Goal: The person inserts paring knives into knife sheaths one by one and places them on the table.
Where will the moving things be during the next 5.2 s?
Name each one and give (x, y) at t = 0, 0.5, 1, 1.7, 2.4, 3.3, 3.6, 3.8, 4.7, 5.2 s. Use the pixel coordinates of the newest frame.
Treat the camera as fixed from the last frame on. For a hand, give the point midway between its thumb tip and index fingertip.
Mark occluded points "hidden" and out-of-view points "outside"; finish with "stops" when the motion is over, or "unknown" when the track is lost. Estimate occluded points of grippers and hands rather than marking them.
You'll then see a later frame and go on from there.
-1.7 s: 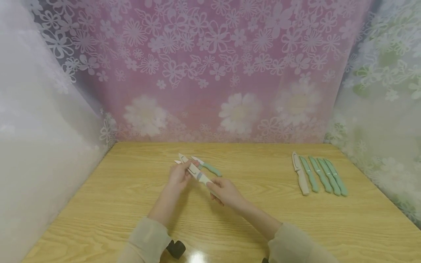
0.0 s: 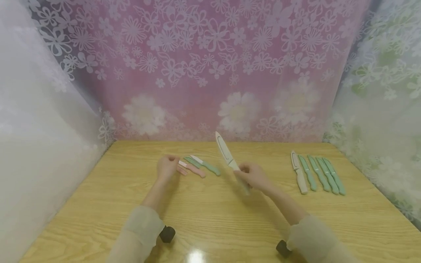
cream-handled paring knife: (236, 167) (258, 161) (280, 164) (288, 170) stops
cream knife sheath: (224, 148) (250, 143) (275, 150) (284, 157) stops
pink knife sheath: (180, 169) (182, 172) (178, 175) hidden hidden (162, 164) (161, 164) (161, 167) stops
left hand: (185, 159) (184, 172) (180, 173) (169, 183) (166, 175) (168, 167) (168, 167) (169, 166) (171, 162) (171, 161)
right hand: (239, 173) (262, 167) (285, 169) (292, 167) (292, 175) (283, 167) (259, 164) (243, 165) (198, 171) (198, 172)

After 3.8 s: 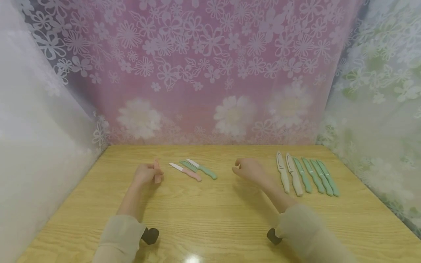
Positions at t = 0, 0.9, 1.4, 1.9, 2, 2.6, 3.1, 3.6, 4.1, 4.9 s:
pink-handled paring knife: (185, 171) (185, 171) (188, 172) (188, 175) (190, 176) (202, 178) (198, 185) stops
pink knife sheath: (157, 171) (159, 170) (160, 169) (162, 169) (162, 168) (162, 167) (166, 165) (170, 164) (172, 163) (177, 163)
left hand: (165, 170) (167, 165) (167, 165) (169, 164) (169, 164) (170, 163) (173, 161) (178, 160) (181, 160) (185, 159)
right hand: (239, 167) (194, 174) (194, 175) (197, 179) (199, 180) (209, 183) (206, 190) (205, 194) (204, 194) (203, 189)

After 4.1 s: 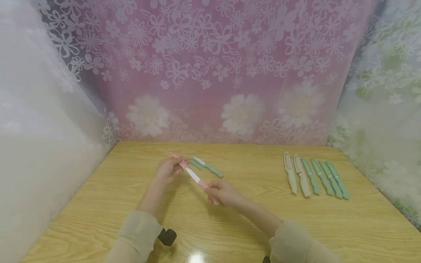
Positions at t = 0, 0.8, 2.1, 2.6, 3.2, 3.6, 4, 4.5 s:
pink-handled paring knife: (203, 184) (205, 182) (208, 179) stops
pink knife sheath: (180, 161) (184, 161) (188, 159) (190, 158) (192, 160) (195, 161) stops
left hand: (188, 157) (192, 157) (197, 154) (198, 155) (201, 156) (202, 158) stops
right hand: (210, 192) (209, 187) (211, 183) stops

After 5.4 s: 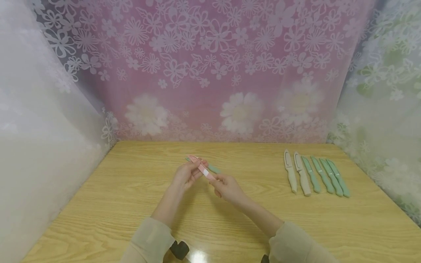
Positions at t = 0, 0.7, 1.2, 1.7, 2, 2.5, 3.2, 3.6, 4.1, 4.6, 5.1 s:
pink-handled paring knife: (210, 177) (211, 177) (212, 177) (212, 176) (212, 175) (225, 171) (275, 169) (276, 172) (276, 171) stops
pink knife sheath: (197, 164) (199, 164) (200, 164) (201, 164) (201, 164) (216, 159) (273, 156) (275, 160) stops
green knife sheath: (188, 159) (188, 159) (188, 159) (188, 159) (188, 159) (188, 159) (188, 159) (193, 168) (186, 171) (183, 169) (180, 167)
left hand: (205, 160) (207, 161) (208, 161) (210, 162) (210, 162) (207, 157) (198, 163) (199, 166) (193, 169) (185, 166) (187, 165)
right hand: (213, 181) (215, 181) (215, 180) (215, 180) (215, 180) (230, 177) (279, 170) (280, 178) (282, 179) (282, 174) (282, 174)

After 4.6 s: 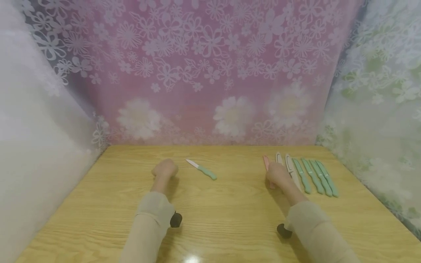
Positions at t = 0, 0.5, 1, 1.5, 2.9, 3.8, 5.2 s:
green-handled paring knife: (202, 169) (202, 169) (202, 169) (202, 169) (202, 171) (208, 170) (203, 181)
green knife sheath: (179, 171) (175, 169) (170, 168) (171, 167) (172, 166) (175, 162) (181, 160)
left hand: (178, 169) (180, 169) (180, 167) (181, 163) (183, 161) (184, 159) (189, 156)
right hand: (274, 175) (275, 176) (262, 167) (227, 163) (211, 174) (219, 177) (211, 189)

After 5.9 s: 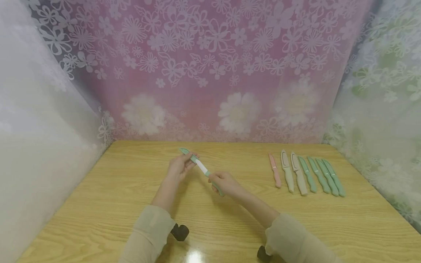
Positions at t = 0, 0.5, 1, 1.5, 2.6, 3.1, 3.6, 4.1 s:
green knife sheath: (188, 154) (189, 155) (192, 157) (193, 157) (195, 157) (199, 158) (201, 159) (202, 161)
left hand: (197, 152) (199, 153) (201, 154) (202, 154) (204, 155) (207, 157) (209, 159) (211, 160)

